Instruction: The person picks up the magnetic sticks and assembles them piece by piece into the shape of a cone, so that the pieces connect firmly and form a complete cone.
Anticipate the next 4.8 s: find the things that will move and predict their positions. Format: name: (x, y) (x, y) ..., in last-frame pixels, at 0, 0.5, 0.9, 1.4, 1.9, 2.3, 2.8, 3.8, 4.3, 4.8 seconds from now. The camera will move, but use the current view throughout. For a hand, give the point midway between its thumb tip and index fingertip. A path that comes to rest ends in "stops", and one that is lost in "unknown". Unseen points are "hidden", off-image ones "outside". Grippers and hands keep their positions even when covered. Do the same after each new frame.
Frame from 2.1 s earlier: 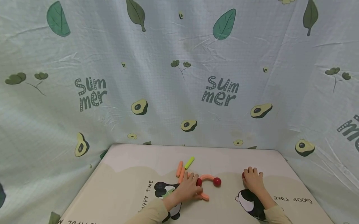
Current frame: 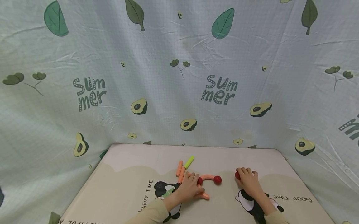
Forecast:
red magnetic ball: (238, 175) (233, 176) (229, 179) (223, 184) (216, 186) (212, 185) (208, 185) (208, 187) (206, 190) (202, 188)
red magnetic ball: (200, 181) (200, 181) (200, 179) (199, 176) (199, 174) (199, 173) (199, 173) (199, 173) (199, 172) (201, 170)
curved orange magnetic stick: (204, 195) (204, 196) (203, 194) (202, 191) (202, 188) (202, 186) (202, 184) hidden hidden hidden
left hand: (201, 194) (201, 195) (200, 193) (198, 189) (197, 186) (197, 185) (197, 183) (201, 186) (199, 186) (195, 183)
right hand: (234, 175) (229, 177) (225, 180) (218, 184) (212, 186) (207, 185) (204, 186) (205, 188) (212, 183) (214, 181)

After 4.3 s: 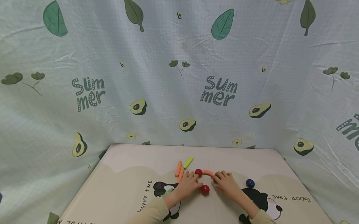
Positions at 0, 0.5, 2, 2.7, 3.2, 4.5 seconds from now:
red magnetic ball: (205, 190) (201, 188) (199, 185) stops
red magnetic ball: (199, 172) (200, 171) (205, 170) stops
curved orange magnetic stick: hidden hidden (190, 179) (188, 179) (187, 183) (192, 187)
left hand: (198, 186) (195, 183) (188, 176) (185, 179) (184, 182) (187, 185)

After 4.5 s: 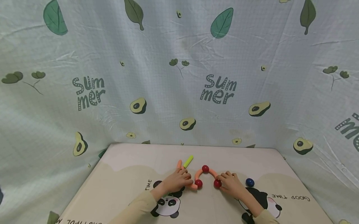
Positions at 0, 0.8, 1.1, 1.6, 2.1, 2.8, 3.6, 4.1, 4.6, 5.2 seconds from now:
curved orange magnetic stick: (192, 185) (205, 188) (208, 190) (210, 190) (211, 188) (209, 187) (209, 188) (208, 188) (206, 189) (205, 189)
left hand: (187, 183) (200, 189) (203, 190) (205, 190) (206, 188) (203, 186) (203, 187) (202, 187) (198, 183) (197, 182)

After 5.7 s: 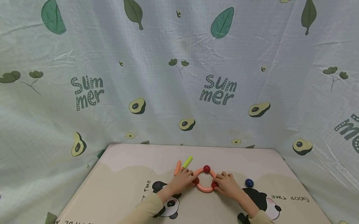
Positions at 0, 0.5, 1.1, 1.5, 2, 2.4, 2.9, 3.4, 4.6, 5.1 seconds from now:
straight orange magnetic stick: (178, 167) (179, 165) (180, 163) (179, 164) (178, 164) (175, 165) (176, 167) (180, 162) (197, 159) (203, 155)
left hand: (194, 181) (185, 173) (179, 169) (178, 169) (177, 170) (175, 169) (176, 170) (178, 165) (195, 156) (200, 152)

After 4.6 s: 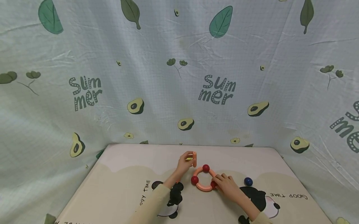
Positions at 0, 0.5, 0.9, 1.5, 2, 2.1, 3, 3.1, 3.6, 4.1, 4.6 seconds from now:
straight orange magnetic stick: (195, 159) (201, 156) (205, 155) (206, 159) stops
left hand: (193, 156) (198, 153) (203, 152) (204, 156) (203, 156) (202, 156) (191, 160) (189, 161) (183, 164) (179, 167) (177, 172)

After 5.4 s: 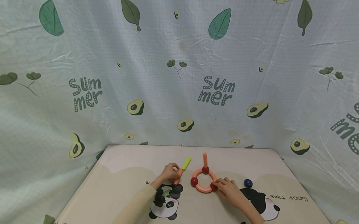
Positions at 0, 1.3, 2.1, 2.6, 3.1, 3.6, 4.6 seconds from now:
straight orange magnetic stick: (178, 177) (180, 173) (193, 168) (203, 170) (211, 171) (214, 173) (215, 173)
left hand: (177, 173) (180, 167) (191, 163) (201, 164) (208, 165) stops
right hand: (213, 188) (207, 198) (201, 209) stops

